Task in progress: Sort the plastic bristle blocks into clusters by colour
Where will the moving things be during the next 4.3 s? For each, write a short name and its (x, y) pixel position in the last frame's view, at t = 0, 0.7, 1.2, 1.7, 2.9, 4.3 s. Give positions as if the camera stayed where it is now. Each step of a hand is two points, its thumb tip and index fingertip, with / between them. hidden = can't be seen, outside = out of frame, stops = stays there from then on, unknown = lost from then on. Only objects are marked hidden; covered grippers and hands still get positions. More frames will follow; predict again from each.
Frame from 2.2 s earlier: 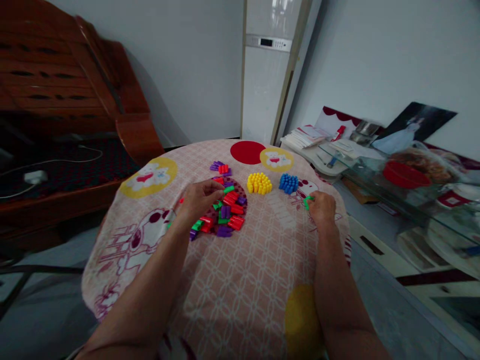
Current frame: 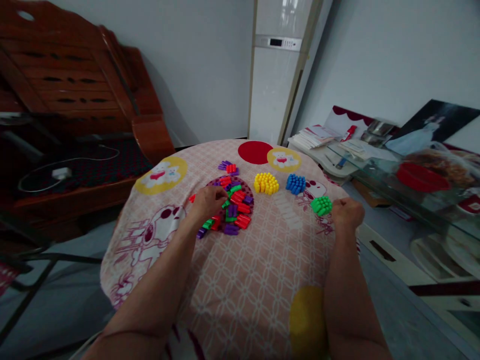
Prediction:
green bristle block: hidden (233, 200) (302, 191) (334, 204) hidden hidden
green bristle block: (235, 189) (235, 189) (235, 189) (235, 189) (239, 191) (327, 212)
left hand: (225, 199)/(227, 200) (235, 204)/(236, 198) (254, 206)/(255, 199) (250, 204)/(251, 201) (239, 191)/(241, 180) (248, 202)/(250, 194)
right hand: (337, 200)/(333, 202) (268, 204)/(265, 205) (307, 193)/(304, 194) (337, 207)/(337, 210) (284, 198)/(282, 202) (334, 214)/(327, 211)

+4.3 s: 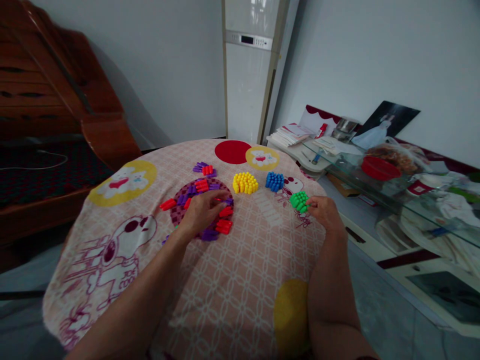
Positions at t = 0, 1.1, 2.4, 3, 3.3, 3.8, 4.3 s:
green bristle block: hidden (210, 201) (310, 192) hidden hidden hidden hidden
green bristle block: (177, 231) (177, 231) (177, 231) (177, 231) (177, 231) (184, 227) (230, 212)
left hand: (226, 205)/(228, 196) (212, 207)/(216, 201) (231, 211)/(235, 201) (226, 207)/(230, 198) (203, 205)/(208, 203) (184, 228)/(192, 216) (234, 208)/(236, 203)
right hand: (311, 208)/(305, 205) (251, 211)/(251, 213) (311, 191)/(312, 194) (309, 192)/(309, 195) (311, 193)/(311, 196) (284, 190)/(283, 195) (227, 222)/(230, 213)

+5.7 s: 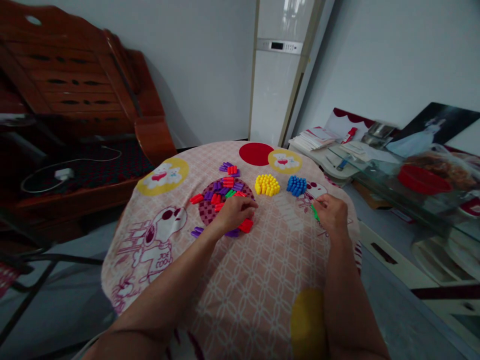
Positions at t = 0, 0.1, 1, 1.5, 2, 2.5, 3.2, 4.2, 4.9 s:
green bristle block: (230, 194) (233, 195) (257, 206) (319, 193) hidden hidden hidden hidden hidden
red bristle block: (246, 226) (246, 226) (246, 226) (246, 226) (246, 226) (246, 226) (246, 226) (255, 208) (281, 204)
left hand: (251, 209)/(257, 208) (241, 197)/(248, 194) (259, 211)/(259, 202) (262, 210)/(264, 205) (261, 215)/(265, 213) (266, 232)/(275, 227) (232, 199)/(239, 194) (252, 209)/(253, 207) (225, 184)/(228, 175)
right hand: (313, 201)/(314, 204) (307, 200)/(307, 204) (270, 210)/(269, 212) (324, 193)/(320, 195) (341, 208)/(340, 209) (340, 200)/(337, 202) (266, 199)/(266, 206) (257, 212)/(252, 202) (281, 205)/(285, 206)

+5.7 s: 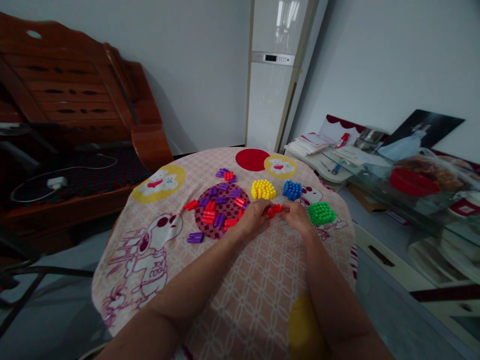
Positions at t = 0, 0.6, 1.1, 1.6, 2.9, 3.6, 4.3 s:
red bristle block: (209, 217) (209, 217) (209, 217) (208, 219) (266, 209) stops
left hand: (267, 215)/(273, 212) (268, 214)/(273, 202) (254, 205)/(261, 194) (204, 216)/(205, 213) (266, 216)/(268, 209) (220, 195)/(222, 190) (248, 212)/(248, 212)

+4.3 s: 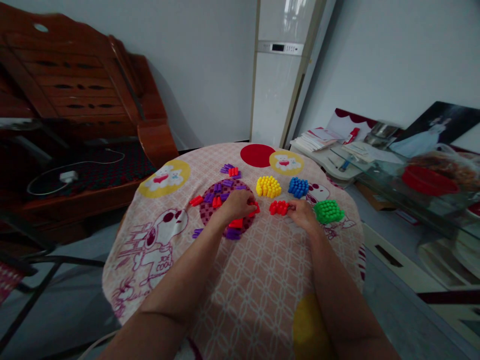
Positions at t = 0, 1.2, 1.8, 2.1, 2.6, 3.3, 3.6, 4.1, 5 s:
red bristle block: (253, 211) (287, 230) (288, 216) (287, 215) (287, 215) (287, 215) hidden hidden hidden
red bristle block: (197, 201) (197, 201) (197, 201) (197, 201) (197, 201) (237, 187) (276, 209) hidden hidden
left hand: (253, 208)/(253, 209) (288, 222)/(288, 221) (268, 206)/(270, 208) (243, 187)/(244, 187) (194, 195)/(193, 194) (238, 191)/(243, 188) (275, 214)/(278, 214) (278, 213)/(282, 210) (254, 198)/(258, 196)
right hand: (288, 211)/(284, 211) (287, 223)/(288, 222) (289, 210)/(289, 215) (291, 205)/(291, 214) stops

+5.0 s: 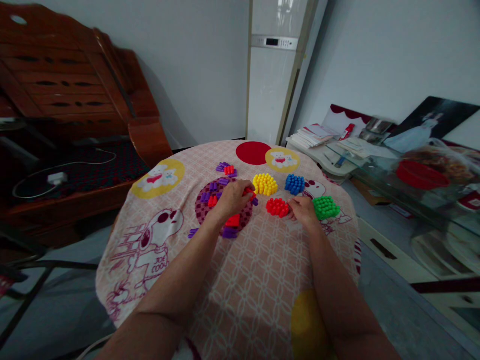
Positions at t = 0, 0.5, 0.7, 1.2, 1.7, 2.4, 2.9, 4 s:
red bristle block: (248, 191) (268, 196) (252, 182) (272, 205) (272, 207) hidden hidden hidden
red bristle block: (233, 221) (233, 221) (233, 221) (233, 221) (233, 221) (249, 207) (262, 213) (268, 212)
left hand: (250, 196)/(254, 194) (272, 199)/(273, 197) (254, 184)/(254, 181) (269, 208)/(274, 207) (269, 211)/(272, 208) (250, 214)/(252, 213) (257, 208)/(262, 208) (266, 208)/(267, 209)
right hand: (288, 201)/(289, 208) (276, 204)/(274, 202) (272, 209)/(273, 209) (295, 191)/(293, 193) (294, 193)/(291, 195) (294, 193)/(291, 195) (293, 194)/(290, 196) (288, 198)/(286, 203)

